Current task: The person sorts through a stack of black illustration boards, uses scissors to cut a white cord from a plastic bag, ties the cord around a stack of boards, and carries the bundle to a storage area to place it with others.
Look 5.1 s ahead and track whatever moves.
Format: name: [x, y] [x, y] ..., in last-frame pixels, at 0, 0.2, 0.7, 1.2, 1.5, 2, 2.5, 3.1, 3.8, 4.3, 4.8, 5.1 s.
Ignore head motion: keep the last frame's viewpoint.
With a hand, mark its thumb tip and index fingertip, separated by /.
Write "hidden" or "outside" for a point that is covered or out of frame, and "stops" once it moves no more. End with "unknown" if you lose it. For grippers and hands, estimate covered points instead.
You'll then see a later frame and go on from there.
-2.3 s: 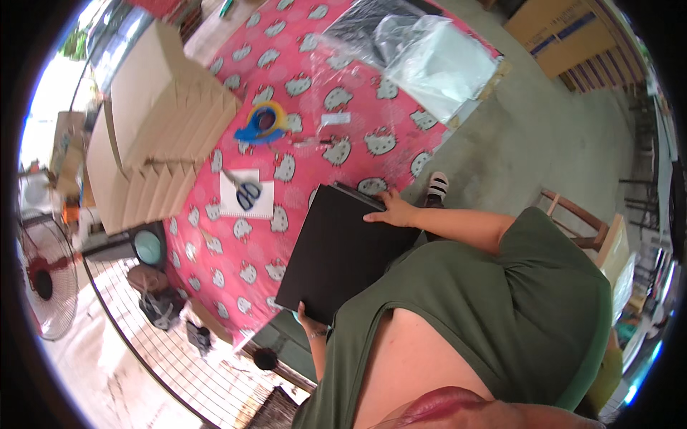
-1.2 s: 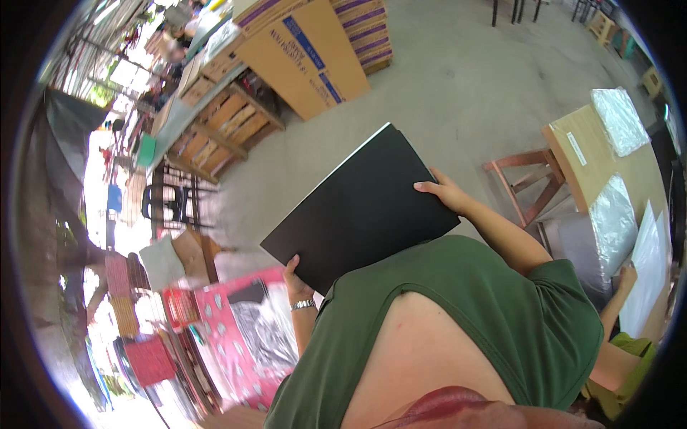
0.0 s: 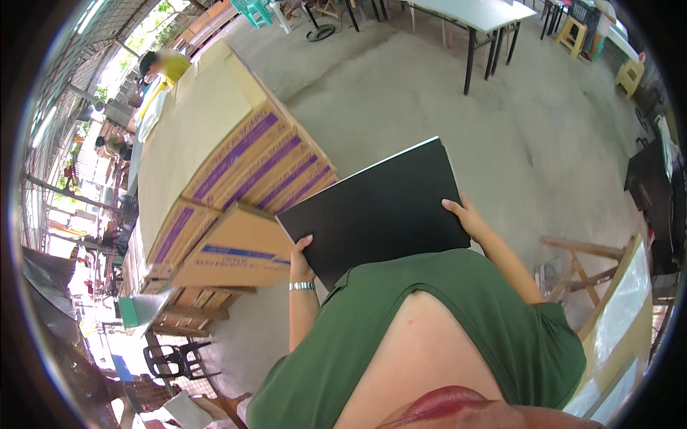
stack of black illustration boards: [376, 214] [389, 145] [357, 57] [312, 29] [302, 18] [267, 19] [248, 22] [223, 29] [209, 30] [205, 28] [208, 23] [207, 23]
left hand: [311, 235]/[319, 227] [325, 146]/[335, 147] [315, 75]/[321, 79] [283, 46]/[286, 53] [274, 30]/[277, 36] [251, 30]/[253, 35] [232, 31]/[234, 34] [212, 39]/[214, 42] [200, 39]/[201, 41] [196, 36]/[197, 37] [198, 30]/[200, 31] [199, 30]/[201, 31]
right hand: [446, 200]/[452, 191] [454, 137]/[460, 138] [396, 37]/[402, 44] [334, 11]/[341, 18] [320, 4]/[327, 10] [278, 6]/[283, 11] [260, 11]/[265, 14] [228, 19]/[232, 23] [214, 21]/[218, 23] [210, 20]/[214, 22] stops

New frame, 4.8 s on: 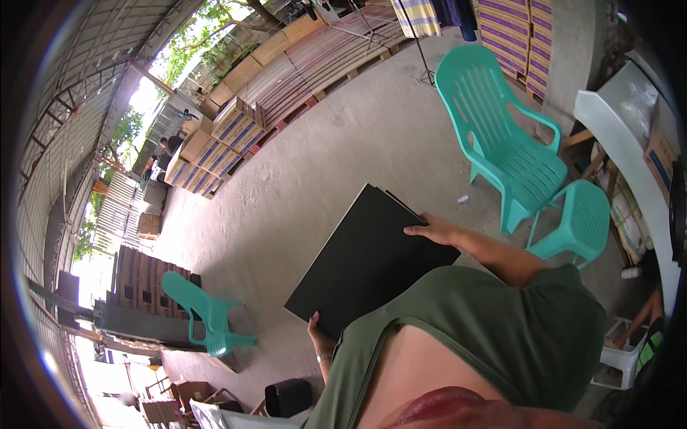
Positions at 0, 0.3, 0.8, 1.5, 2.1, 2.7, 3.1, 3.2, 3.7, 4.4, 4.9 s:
stack of black illustration boards: [367, 261] [339, 195] [334, 109] [331, 52] [353, 23] outside outside outside outside outside outside
left hand: [314, 313]/[322, 303] [298, 246]/[306, 241] [296, 131]/[302, 132] [304, 64]/[310, 66] [330, 31]/[333, 32] outside outside outside outside outside outside
right hand: [406, 230]/[416, 221] [367, 161]/[380, 162] [358, 90]/[372, 98] [347, 42]/[356, 48] [366, 15]/[375, 22] outside/[408, 4] outside outside outside outside outside

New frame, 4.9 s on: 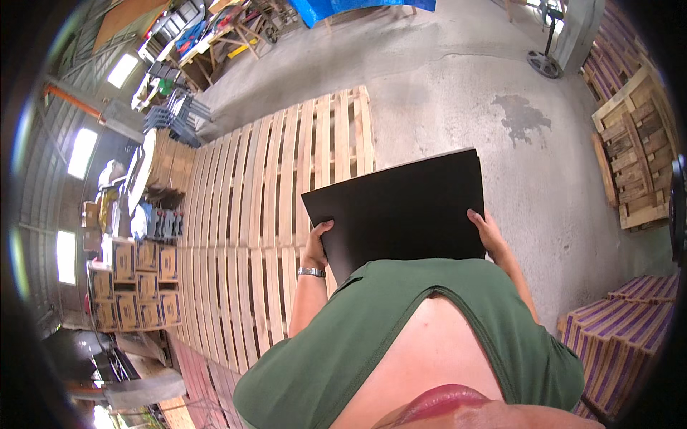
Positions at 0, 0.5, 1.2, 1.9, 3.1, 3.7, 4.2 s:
stack of black illustration boards: [399, 217] [379, 81] [340, 21] [282, 17] [210, 48] [186, 67] [169, 81]
left hand: [330, 222]/[336, 221] [327, 108]/[333, 110] [310, 32]/[314, 35] [265, 26]/[268, 28] [200, 57]/[202, 58] [181, 74]/[183, 76] [162, 90]/[164, 91]
right hand: [471, 210]/[469, 206] [416, 62]/[422, 70] [366, 3]/[372, 12] [297, 4]/[301, 10] [217, 36]/[219, 40] [189, 59]/[191, 62] [174, 71]/[176, 74]

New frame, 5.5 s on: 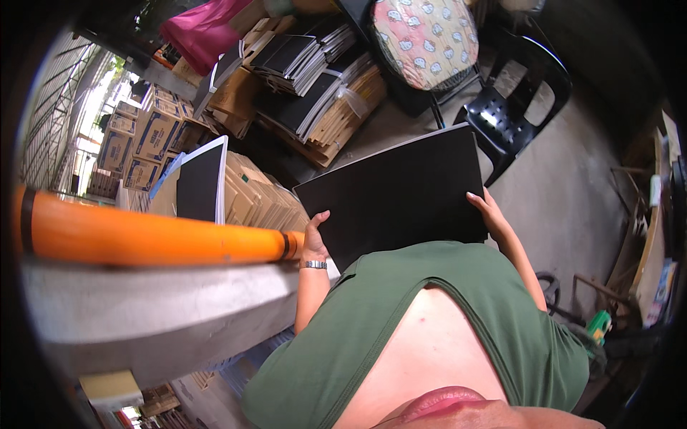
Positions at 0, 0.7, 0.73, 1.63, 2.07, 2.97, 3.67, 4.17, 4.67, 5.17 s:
stack of black illustration boards: [395, 202] [313, 100] [310, 97] [271, 28] [307, 14] [313, 29] [292, 58] stops
left hand: [327, 213]/[337, 207] [266, 143]/[279, 142] [263, 138]/[276, 138] [233, 28]/[242, 33] outside/[292, 5] [299, 19]/[294, 29] [272, 53]/[264, 59] [268, 53]/[263, 58] [271, 63]/[269, 73] [273, 62]/[272, 72]
right hand: [471, 193]/[470, 184] [343, 69]/[354, 74] [339, 66]/[351, 72] [309, 20]/[314, 32] [332, 19]/[335, 32] [331, 31]/[331, 36] [297, 63]/[302, 74] [295, 70]/[298, 77] [292, 67]/[296, 76] [334, 9]/[345, 7]

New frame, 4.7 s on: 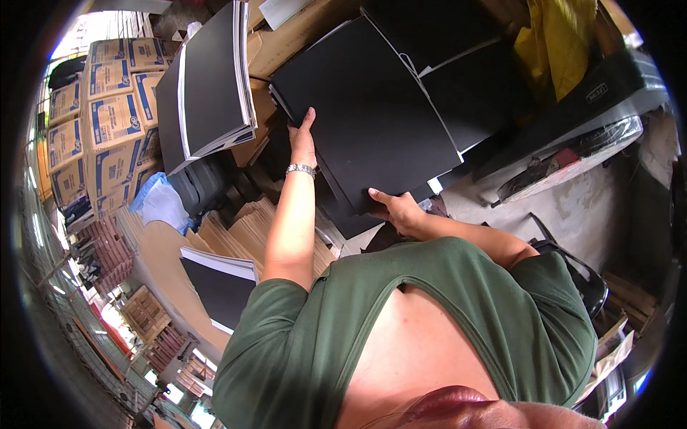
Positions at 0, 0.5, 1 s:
left hand: [314, 109]/[302, 107] [320, 117]/[309, 113] [344, 150]/[318, 141]
right hand: [372, 192]/[372, 199] [490, 11]/[507, 16] [454, 14]/[483, 16]

